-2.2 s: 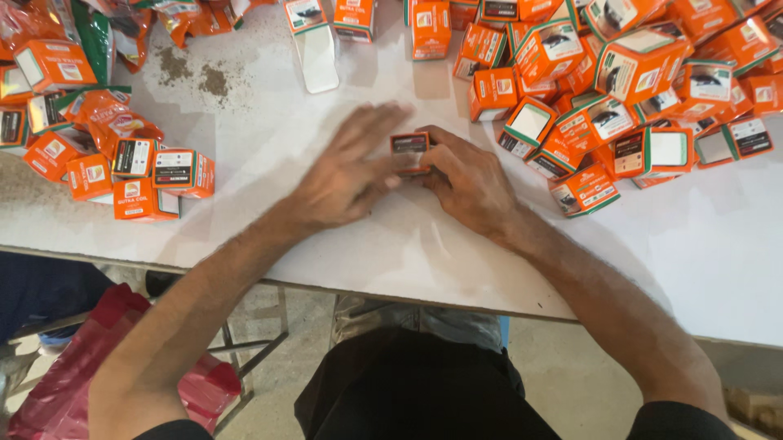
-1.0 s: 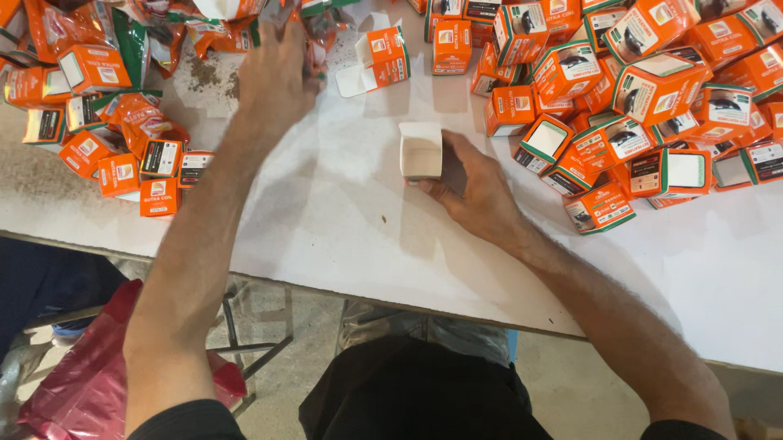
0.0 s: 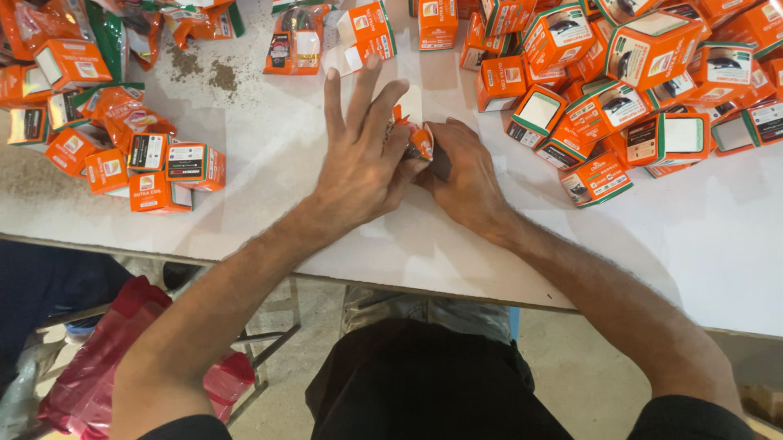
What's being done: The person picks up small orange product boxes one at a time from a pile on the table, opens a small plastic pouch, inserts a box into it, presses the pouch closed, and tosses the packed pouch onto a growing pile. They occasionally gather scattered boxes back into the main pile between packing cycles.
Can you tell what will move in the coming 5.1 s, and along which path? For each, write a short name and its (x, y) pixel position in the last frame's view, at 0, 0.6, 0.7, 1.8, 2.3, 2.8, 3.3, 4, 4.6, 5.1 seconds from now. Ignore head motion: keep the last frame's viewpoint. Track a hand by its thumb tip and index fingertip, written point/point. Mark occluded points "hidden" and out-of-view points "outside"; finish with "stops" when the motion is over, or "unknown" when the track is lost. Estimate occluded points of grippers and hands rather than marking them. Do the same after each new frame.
small orange box: (369, 33) (369, 33) (369, 33) (369, 33) (369, 33) (369, 33) (386, 43) (412, 141) (417, 154) (411, 148)
orange and green plastic pouch: (295, 43) (295, 43) (295, 43) (295, 43) (295, 43) (295, 43) (295, 43) (346, 68) (414, 136) (405, 130)
left hand: (417, 169)/(398, 136) (409, 161)/(395, 123) (411, 160)/(402, 130) (391, 134)/(396, 137) (397, 178)/(407, 149) (405, 195)/(403, 167) (387, 72)/(393, 12) (346, 82)/(333, 50) (411, 163)/(414, 134) (410, 128)/(408, 124)
right hand: (411, 177)/(416, 132) (406, 178)/(421, 131) (407, 178)/(420, 131) (411, 179)/(411, 142) (412, 177)/(436, 139) (411, 181)/(418, 132) (437, 134)/(492, 50) (413, 178)/(420, 131) (417, 180)/(422, 134) (415, 177)/(427, 134)

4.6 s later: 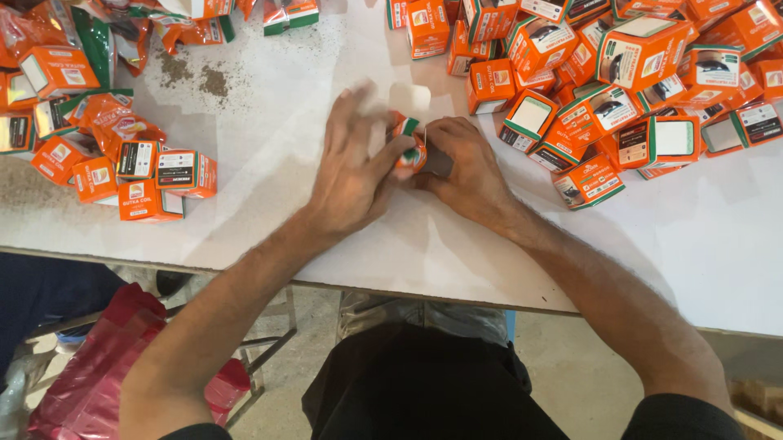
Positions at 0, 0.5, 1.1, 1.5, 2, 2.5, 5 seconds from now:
small orange box: (410, 159) (404, 151) (400, 143) (406, 148) (407, 149) (405, 151) (438, 75)
left hand: (405, 167)/(407, 138) (404, 132)/(402, 128) (382, 121)/(389, 132) (393, 124)/(392, 119) (402, 166)/(409, 138) (396, 174)/(402, 156) unknown
right hand: (411, 183)/(415, 137) (409, 180)/(420, 137) (419, 174)/(411, 116) (416, 173)/(413, 136) (417, 178)/(433, 133) (412, 179)/(423, 137) (398, 191)/(402, 135)

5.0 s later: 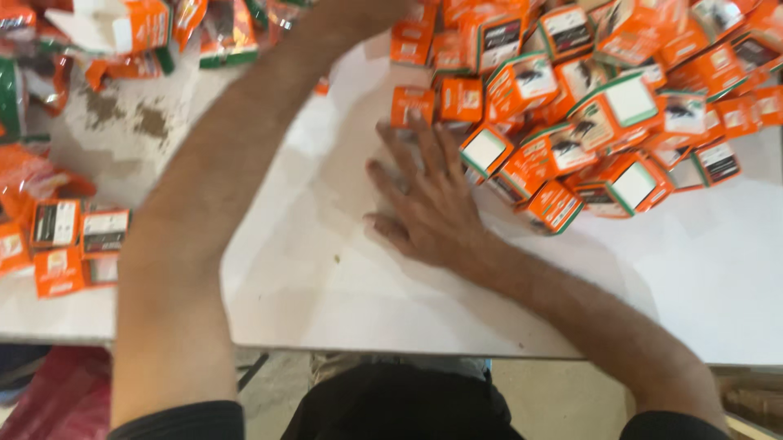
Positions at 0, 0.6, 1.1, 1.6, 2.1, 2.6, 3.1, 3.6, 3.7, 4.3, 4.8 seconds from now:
small orange box: hidden hidden hidden hidden hidden hidden hidden (203, 210) (203, 210) (203, 210) (333, 200)
right hand: (367, 225)/(368, 167) (363, 236)/(371, 182) (354, 235)/(363, 182) (363, 244)/(365, 187) (360, 225)/(367, 172) (374, 220)/(379, 170) (372, 224)/(375, 175) (369, 210)/(374, 162) (362, 215)/(370, 162) (403, 218)/(419, 152) (349, 222)/(336, 187)

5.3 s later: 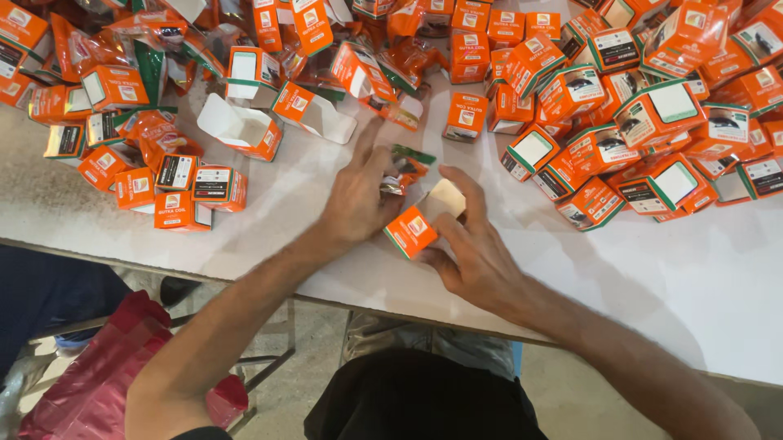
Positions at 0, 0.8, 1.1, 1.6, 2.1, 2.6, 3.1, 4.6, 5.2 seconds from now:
small orange box: (414, 230) (452, 198) (442, 206) (434, 196) (430, 191) (443, 203) (441, 202) hidden hidden
orange and green plastic pouch: (404, 171) (455, 197) (437, 204) (437, 202) hidden hidden hidden hidden hidden
small orange box: (361, 76) (361, 76) (361, 76) (361, 76) (361, 76) (361, 76) (361, 76) (456, 189) (447, 171)
orange and green plastic pouch: (401, 105) (401, 105) (401, 105) (401, 105) (401, 105) (401, 105) (401, 105) (414, 190) (447, 177)
left hand: (397, 198)/(389, 163) (455, 209)/(469, 199) (433, 245)/(449, 201) (432, 190)/(418, 146) (422, 179)/(422, 176) (421, 204)/(440, 183) (431, 221)/(434, 207) (399, 195)/(400, 179) (451, 183)/(448, 166)
right hand: (419, 253)/(427, 212) (450, 231)/(454, 159) (445, 226)/(445, 173) (435, 230)/(440, 175) (442, 226)/(436, 187) (444, 224)/(455, 196) (446, 223)/(459, 188) (441, 215)/(445, 170) (441, 211)/(446, 165)

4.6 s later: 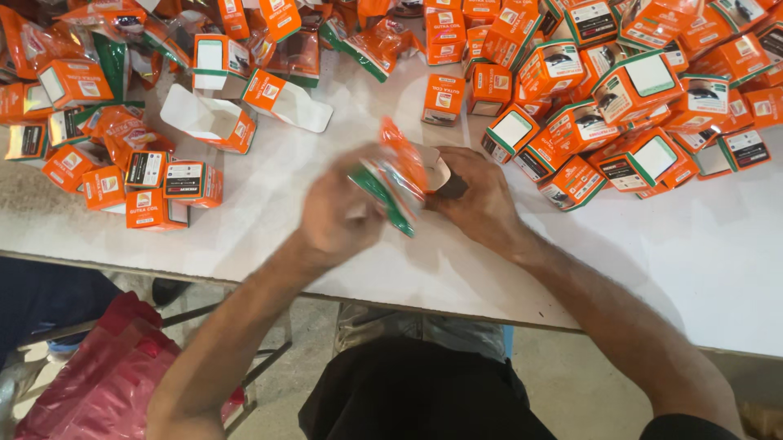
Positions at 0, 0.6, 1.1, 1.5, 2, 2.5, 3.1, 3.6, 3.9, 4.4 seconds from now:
small orange box: (437, 175) (428, 156) (428, 166) (424, 162) (421, 166) (423, 170) (449, 119) hidden hidden hidden
orange and green plastic pouch: (391, 177) (428, 162) (430, 173) (429, 165) hidden hidden hidden hidden hidden hidden
small orange box: (274, 95) (274, 95) (274, 95) (274, 95) (274, 95) (274, 95) (274, 95) (453, 128) (422, 160) (420, 170)
orange and green plastic pouch: (373, 46) (373, 46) (373, 46) (373, 46) (373, 46) (373, 46) (373, 46) (373, 46) (393, 30) (407, 164)
left hand: (380, 184)/(378, 167) (434, 169)/(430, 151) (419, 164)/(424, 150) (418, 150)/(410, 145) (408, 152)/(412, 155) (417, 191)/(421, 166) (343, 166)/(362, 125) (408, 181)/(419, 131) (410, 66)/(415, 26) (395, 184)/(397, 165)
right hand: (425, 202)/(427, 155) (426, 198)/(428, 151) (422, 201)/(430, 149) (425, 196)/(442, 147) (428, 198)/(429, 162) (427, 197)/(444, 161) (452, 149)/(469, 117) (425, 169)/(441, 120) (423, 189)/(438, 141) (417, 198)/(426, 150)

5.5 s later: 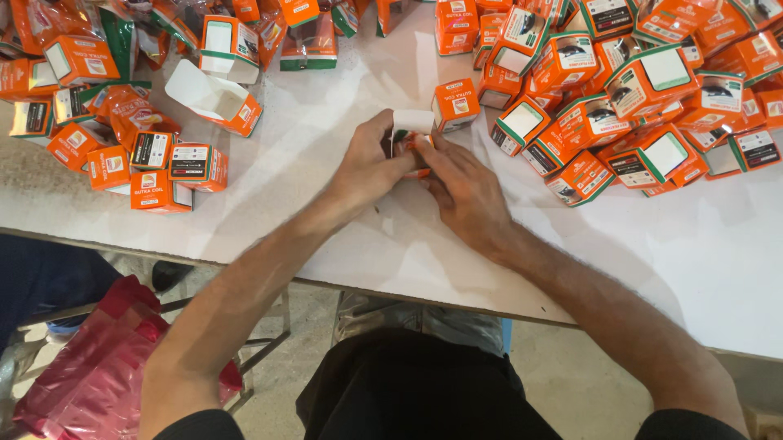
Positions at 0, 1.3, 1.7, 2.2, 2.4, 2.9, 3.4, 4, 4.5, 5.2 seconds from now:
small orange box: (298, 11) (298, 11) (349, 81) (405, 158) (410, 160) (419, 155) (417, 159) (401, 161) (405, 166) (408, 165)
orange and green plastic pouch: (310, 45) (310, 45) (310, 45) (326, 28) (330, 47) (387, 160) (418, 164) (396, 156) hidden hidden
small orange box: hidden hidden hidden (300, 0) (324, 16) (309, 36) stops
left hand: (418, 155)/(420, 135) (402, 183)/(411, 156) unknown
right hand: (428, 186)/(423, 134) (428, 187)/(419, 146) (435, 144)/(469, 78) (414, 186)/(422, 137) (414, 186)/(426, 140) (414, 194)/(428, 143) (409, 195)/(417, 147) (411, 193)/(409, 150) (410, 189)/(426, 155) (411, 190)/(415, 156)

